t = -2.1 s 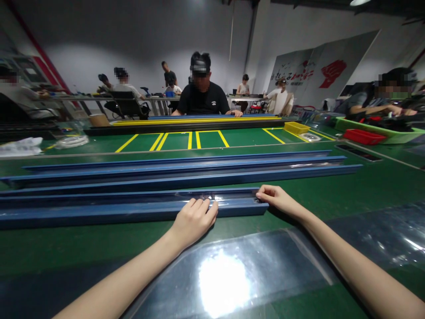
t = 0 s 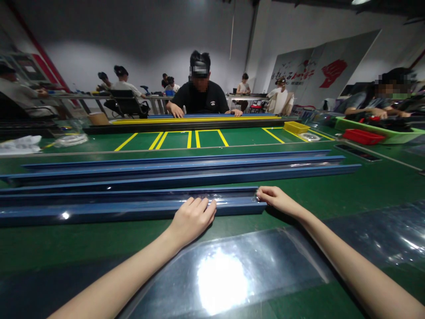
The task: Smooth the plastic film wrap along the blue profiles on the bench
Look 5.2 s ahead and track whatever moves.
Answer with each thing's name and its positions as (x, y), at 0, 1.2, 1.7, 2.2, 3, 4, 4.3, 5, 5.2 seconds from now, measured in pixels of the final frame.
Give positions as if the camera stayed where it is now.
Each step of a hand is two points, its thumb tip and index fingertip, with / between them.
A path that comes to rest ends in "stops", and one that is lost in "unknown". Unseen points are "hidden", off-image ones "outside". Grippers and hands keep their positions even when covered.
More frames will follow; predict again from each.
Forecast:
left hand: (212, 209)/(213, 205) (211, 209)/(212, 205) (213, 209)/(211, 207) (214, 210)/(213, 202) (218, 210)/(213, 202) (219, 210)/(205, 211) (218, 210)/(206, 210) (218, 211)/(207, 210) (217, 210)/(210, 204)
right hand: (256, 194)/(262, 201) (256, 194)/(261, 202) (255, 194)/(261, 202) (257, 195)/(259, 200) (256, 192)/(259, 197) (256, 195)/(257, 199) (257, 195)/(260, 200) (240, 209)/(239, 210) (241, 208)/(243, 211)

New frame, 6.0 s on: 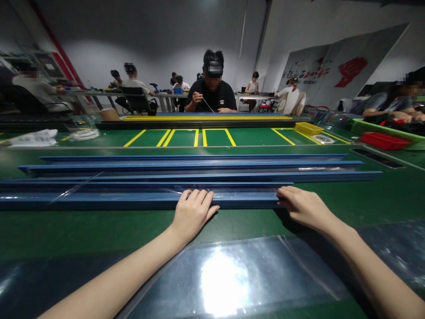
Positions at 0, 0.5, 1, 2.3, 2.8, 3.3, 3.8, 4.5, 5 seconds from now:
long blue channel profile with clear film: (149, 197) (150, 197) (150, 197) (150, 197) (150, 197) (151, 197) (159, 197) stops
right hand: (283, 201)/(282, 203) (259, 205)/(257, 196) (258, 202)/(256, 201) (257, 203)/(253, 197) (258, 203)/(252, 199) (260, 201)/(258, 204) (281, 201)/(280, 204) (281, 200)/(282, 204) (257, 203)/(256, 199)

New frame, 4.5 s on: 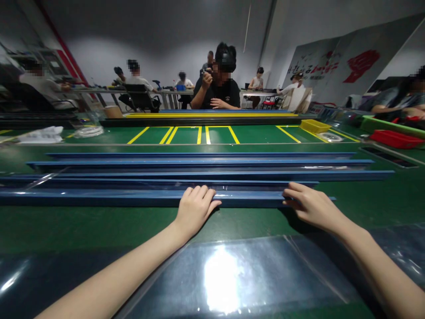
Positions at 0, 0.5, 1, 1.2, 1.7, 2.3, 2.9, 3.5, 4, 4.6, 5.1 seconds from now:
long blue channel profile with clear film: (165, 194) (163, 195) (165, 195) (165, 195) (166, 195) (178, 195) stops
right hand: (286, 200)/(288, 203) (262, 202)/(260, 198) (262, 201)/(260, 202) (262, 201)/(260, 202) (272, 199)/(270, 202) (288, 200)/(288, 198) (264, 202)/(267, 203) stops

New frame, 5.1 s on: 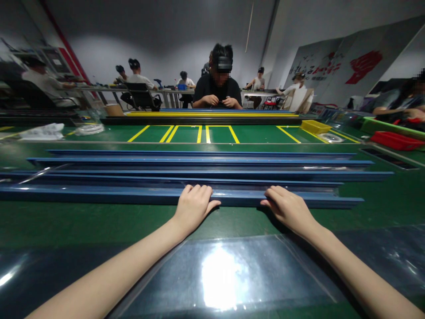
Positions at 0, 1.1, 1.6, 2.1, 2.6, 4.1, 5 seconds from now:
long blue channel profile with clear film: (177, 193) (178, 193) (184, 191) (188, 190) stops
left hand: (219, 202)/(208, 198) (220, 201)/(208, 199) (217, 200)/(213, 186) (218, 199)/(212, 188) (218, 199)/(210, 193) (218, 199)/(207, 198) (218, 199)/(212, 192)
right hand: (262, 201)/(267, 202) (262, 201)/(268, 203) (278, 197)/(284, 201) (278, 199)/(281, 195) (267, 199)/(270, 197) stops

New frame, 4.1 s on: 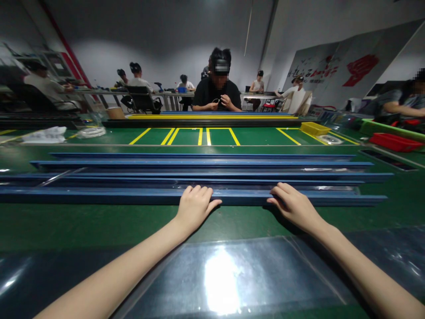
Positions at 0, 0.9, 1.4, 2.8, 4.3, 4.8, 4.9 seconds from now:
long blue channel profile with clear film: (191, 193) (191, 193) (191, 194) (203, 195) stops
left hand: (220, 200)/(208, 200) (220, 201)/(214, 194) (220, 201)/(212, 195) (220, 202)/(214, 196) (220, 202)/(213, 197) (221, 202)/(217, 192) (221, 202)/(217, 191)
right hand: (268, 199)/(271, 199) (269, 200)/(270, 199) (268, 199)/(272, 199) (262, 206)/(259, 197) (264, 205)/(259, 198) (264, 200)/(265, 202) (265, 199)/(266, 202)

